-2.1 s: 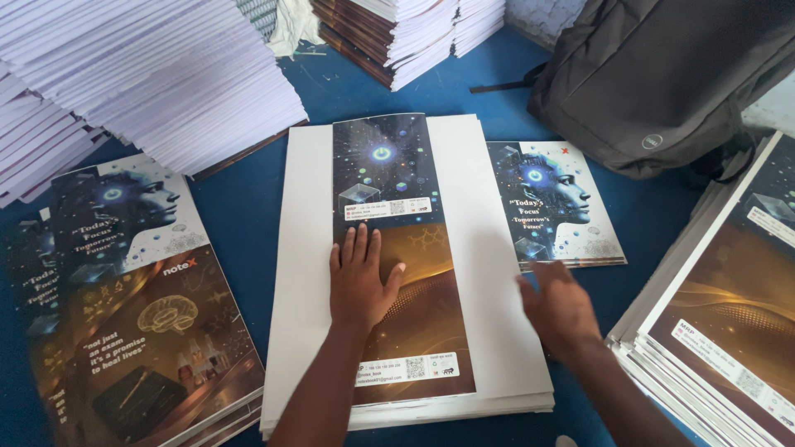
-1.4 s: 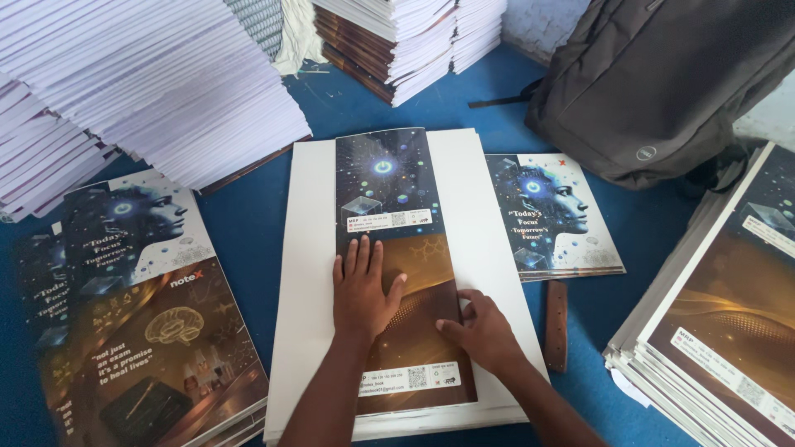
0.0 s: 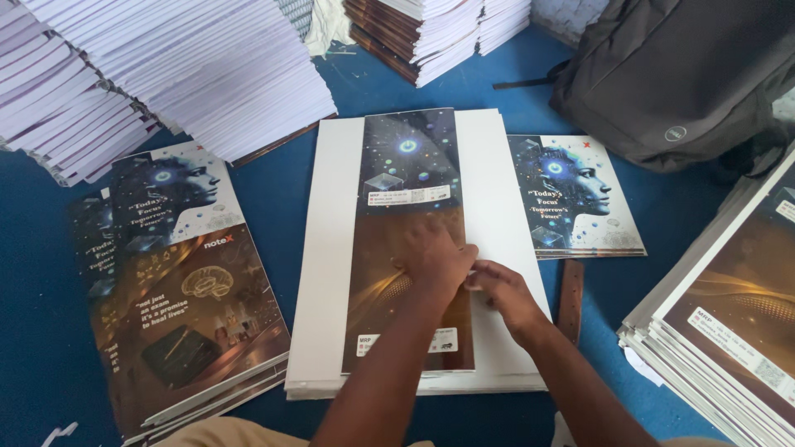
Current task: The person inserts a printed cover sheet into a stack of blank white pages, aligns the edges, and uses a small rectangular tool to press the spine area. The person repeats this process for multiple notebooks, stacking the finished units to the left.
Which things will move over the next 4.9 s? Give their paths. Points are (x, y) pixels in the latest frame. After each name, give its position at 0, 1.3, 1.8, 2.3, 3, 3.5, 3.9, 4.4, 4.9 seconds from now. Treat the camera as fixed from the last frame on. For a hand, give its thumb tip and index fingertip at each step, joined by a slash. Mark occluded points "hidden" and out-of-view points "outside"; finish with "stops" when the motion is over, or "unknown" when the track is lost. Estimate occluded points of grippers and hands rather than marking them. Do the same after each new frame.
folded printed notebook cover: (409, 231) (366, 215) (364, 198) (363, 242) (324, 268) (281, 282) (223, 288) (187, 274) (175, 256)
left hand: (472, 252)/(427, 218) (384, 200)/(378, 171) (337, 179)/(336, 146) (325, 246)/(316, 223) (296, 295)/(279, 275) (237, 306)/(216, 286) (183, 313)/(166, 295) (127, 288)/(122, 267) (118, 274)/(116, 254)

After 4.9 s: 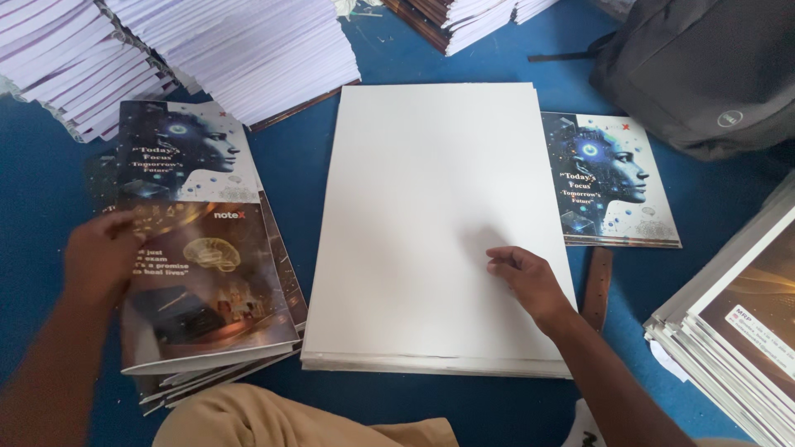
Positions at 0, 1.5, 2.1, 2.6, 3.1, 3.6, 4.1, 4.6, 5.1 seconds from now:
left hand: (140, 238)/(137, 218) (143, 242)/(130, 233) (231, 212)/(219, 200) (295, 232)/(290, 234) (338, 253)/(317, 232) (345, 256)/(315, 231) (344, 256)/(314, 232) (343, 257)/(306, 242) (340, 260)/(305, 244)
right hand: (490, 265)/(489, 256) (489, 266)/(487, 257) (487, 265)/(485, 256) (490, 260)/(488, 258) (494, 263)/(491, 256) (506, 270)/(508, 250) (517, 265)/(571, 245) (523, 267)/(570, 240) (546, 254)/(570, 235)

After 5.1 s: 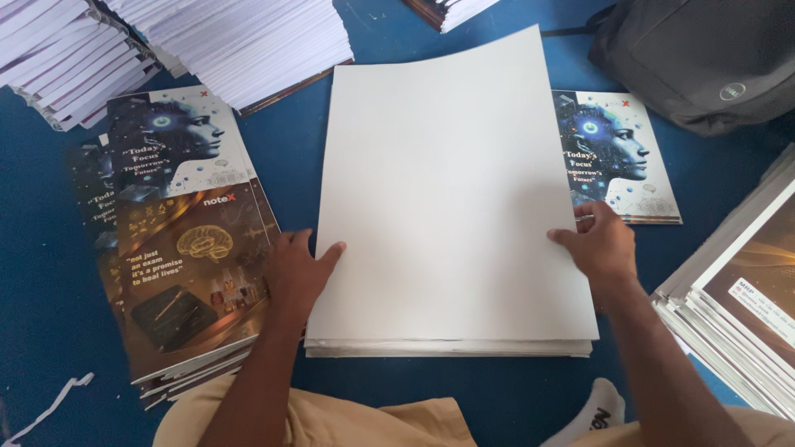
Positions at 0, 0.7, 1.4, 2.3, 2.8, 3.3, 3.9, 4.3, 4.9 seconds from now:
left hand: (342, 247)/(305, 233) (320, 231)/(313, 222) (322, 235)/(315, 224) (322, 239)/(320, 237) (330, 265)/(324, 257) (322, 289)/(322, 291) (320, 293)/(324, 294) (352, 300)/(357, 297) (434, 321)/(445, 324)
right hand: (549, 236)/(574, 217) (569, 214)/(574, 208) (555, 220)/(566, 214) (555, 223)/(560, 215) (552, 225)/(560, 224) stops

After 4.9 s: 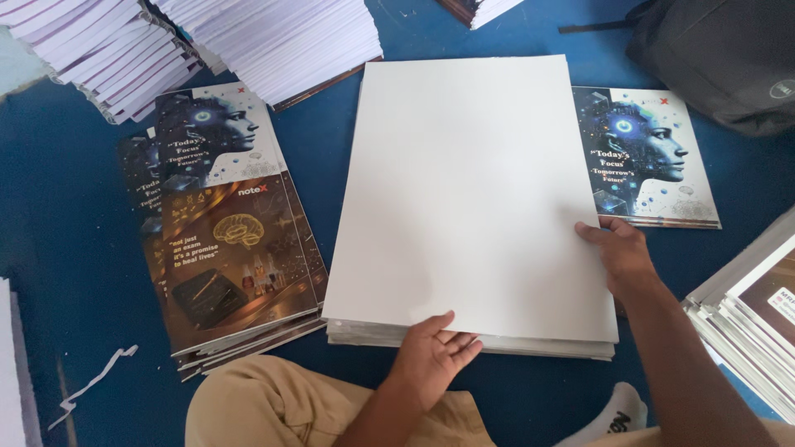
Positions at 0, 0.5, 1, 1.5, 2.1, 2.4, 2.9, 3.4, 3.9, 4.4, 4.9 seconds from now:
white-backed printed cover sheet: (467, 189) (466, 188) (465, 188) (461, 185) (473, 188) (472, 184) (481, 184) (476, 180) (482, 180) (474, 182) (475, 175)
left hand: (450, 313)/(462, 318) (479, 320)/(485, 323) (504, 322)/(524, 322) (503, 311)/(531, 322) (459, 316)/(467, 324) (375, 304)/(373, 307) (350, 273)/(348, 268) (354, 262)/(353, 258) (370, 279)/(357, 249) (346, 250)/(359, 253) (302, 265)/(360, 248)
right hand: (577, 227)/(584, 225) (578, 226)/(584, 225) (576, 225)/(578, 224) (569, 228)/(579, 219) (589, 227)/(598, 214) (592, 227)/(599, 214) (598, 223)/(608, 209) (603, 221)/(610, 208) (611, 222)/(621, 204) (602, 227)/(608, 214) (607, 213)/(608, 220)

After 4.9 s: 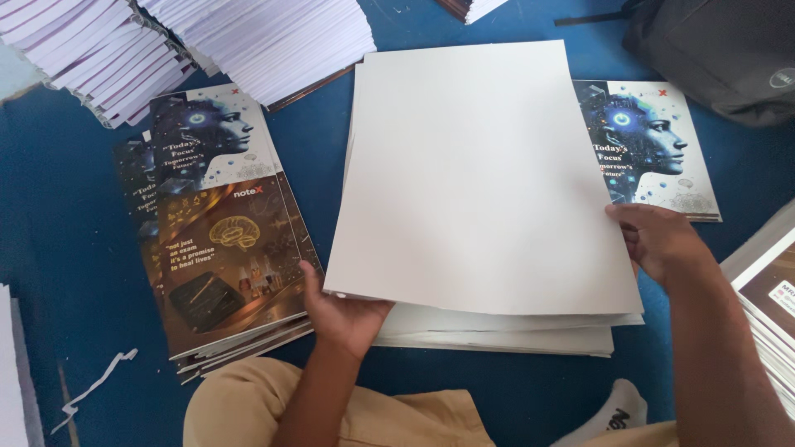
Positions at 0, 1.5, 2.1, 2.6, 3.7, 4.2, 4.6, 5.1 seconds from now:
white-backed printed cover sheet: (473, 171) (474, 172) (485, 169) (496, 173) (527, 180) (528, 182) (527, 184) (520, 181)
left hand: (301, 264)/(359, 246) (337, 270)/(371, 251) (353, 264)/(366, 260) (366, 265)/(358, 247) (397, 272)/(386, 252) (401, 273)/(389, 254) (406, 263)/(394, 257) (412, 263)/(395, 238)
right hand: (609, 208)/(611, 215) (605, 249)/(608, 266) (609, 246)/(617, 245) (638, 237)/(638, 245) (667, 198)/(668, 208) (655, 182)/(651, 204) (648, 164)/(630, 190) (604, 167)/(608, 156)

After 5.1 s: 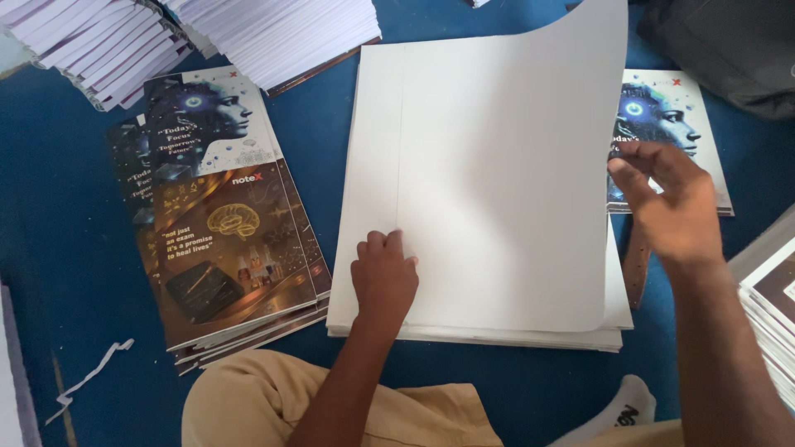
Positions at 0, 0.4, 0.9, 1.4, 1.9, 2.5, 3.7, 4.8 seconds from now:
white-backed printed cover sheet: (528, 178) (526, 178) (522, 179) (528, 180) (510, 175) (482, 168) (464, 168) (457, 173)
left hand: (414, 260)/(396, 233) (411, 261)/(390, 210) (409, 260)/(393, 209) (402, 242)/(394, 211) (404, 239)/(396, 206) (417, 209)/(396, 210) (416, 226)/(393, 206) (405, 226)/(387, 206)
right hand: (616, 164)/(620, 153) (584, 171)/(614, 142) (549, 188)/(585, 147) (509, 201)/(547, 147) (469, 209)/(508, 148) (465, 201)/(466, 157) (470, 192)/(495, 144) (458, 197)/(483, 151)

